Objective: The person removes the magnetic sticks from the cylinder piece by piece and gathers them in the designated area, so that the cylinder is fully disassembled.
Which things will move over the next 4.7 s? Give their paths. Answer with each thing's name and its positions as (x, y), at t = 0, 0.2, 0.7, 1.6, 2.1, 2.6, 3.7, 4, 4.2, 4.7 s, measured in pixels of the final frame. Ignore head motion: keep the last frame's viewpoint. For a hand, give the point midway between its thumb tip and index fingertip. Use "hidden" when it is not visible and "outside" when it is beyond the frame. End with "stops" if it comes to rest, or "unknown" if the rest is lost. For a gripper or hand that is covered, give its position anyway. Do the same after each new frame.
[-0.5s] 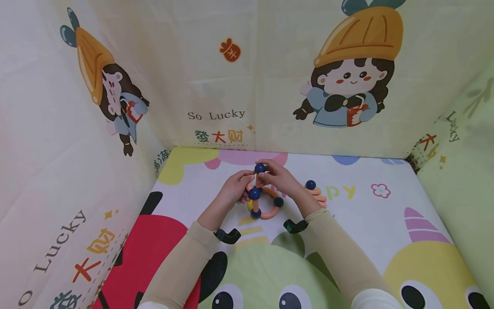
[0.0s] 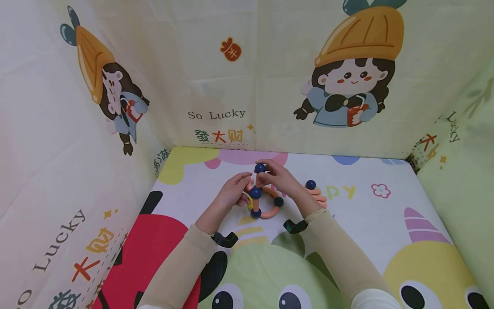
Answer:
dark blue magnetic ball: (260, 168) (260, 168) (261, 168) (267, 164) (293, 165) (315, 174) (321, 182) stops
left hand: (251, 177) (249, 179) (248, 197) (260, 210) stops
right hand: (257, 168) (257, 168) (258, 168) (264, 163) (291, 164) (316, 173) (322, 181) (323, 180) (322, 176) (292, 173)

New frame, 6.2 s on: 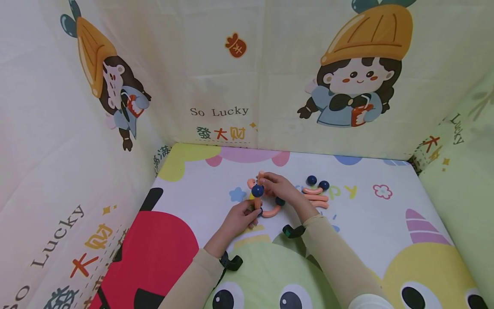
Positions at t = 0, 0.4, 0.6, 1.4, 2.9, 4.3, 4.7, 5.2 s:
straight peach magnetic stick: (261, 179) (261, 178) (261, 177) (270, 176) (321, 209) (324, 211) stops
right hand: (259, 179) (258, 179) (258, 179) (266, 175) (321, 210) (319, 209) (293, 205) (266, 211)

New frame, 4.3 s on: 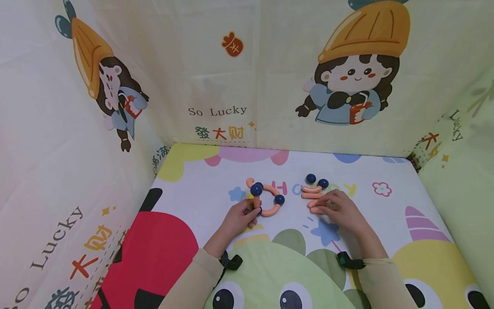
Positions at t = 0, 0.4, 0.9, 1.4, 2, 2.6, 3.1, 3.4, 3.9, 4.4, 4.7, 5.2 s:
curved peach magnetic stick: (249, 183) (249, 183) (249, 183) (249, 183) (249, 183) (250, 185) (249, 184) (244, 182) (238, 179) stops
left hand: (261, 208) (260, 208) (259, 207) (248, 197) (251, 186) (253, 189) (250, 185) (242, 180) (233, 177) (229, 176) stops
right hand: (318, 208) (292, 204) (265, 210) (262, 212) (257, 209) stops

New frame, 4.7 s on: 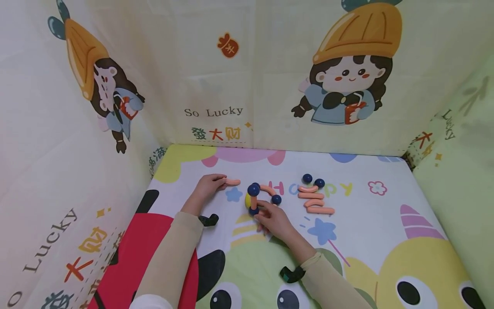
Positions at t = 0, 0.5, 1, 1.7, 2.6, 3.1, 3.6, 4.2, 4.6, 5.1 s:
dark blue magnetic ball: (253, 190) (253, 190) (253, 190) (253, 190) (253, 188) (239, 175) (228, 172) stops
left hand: (224, 178) (223, 177) (235, 176) (257, 189) (256, 187) (239, 174) (229, 171) stops

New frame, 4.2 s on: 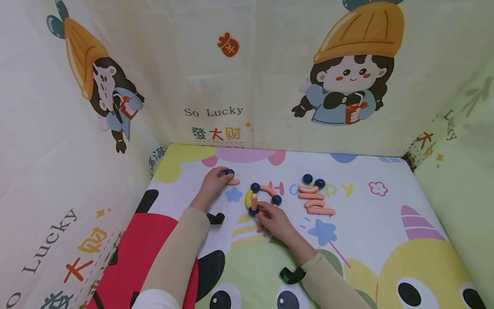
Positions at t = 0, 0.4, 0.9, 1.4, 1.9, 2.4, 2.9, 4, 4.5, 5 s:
straight peach magnetic stick: (254, 202) (254, 202) (254, 202) (254, 202) (254, 202) (254, 202) (254, 201) (248, 191) (235, 188) (231, 190)
left hand: (229, 172) (229, 173) (228, 172) (227, 172) (228, 174) (245, 193) (256, 206) (248, 196) (236, 190) (229, 192)

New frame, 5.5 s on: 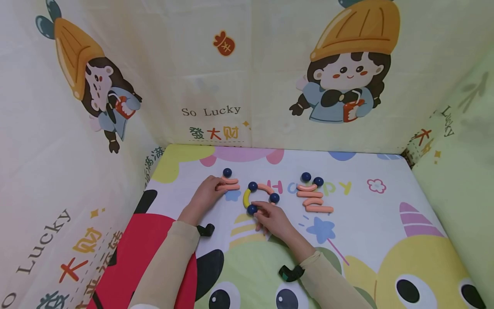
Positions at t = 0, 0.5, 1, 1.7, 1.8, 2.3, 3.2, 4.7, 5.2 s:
left hand: (226, 189) (225, 187) (227, 188) (249, 211) (249, 212) (251, 211) (251, 213) (246, 194) (244, 194)
right hand: (252, 210) (252, 210) (252, 210) (256, 207) (260, 204) (268, 203) stops

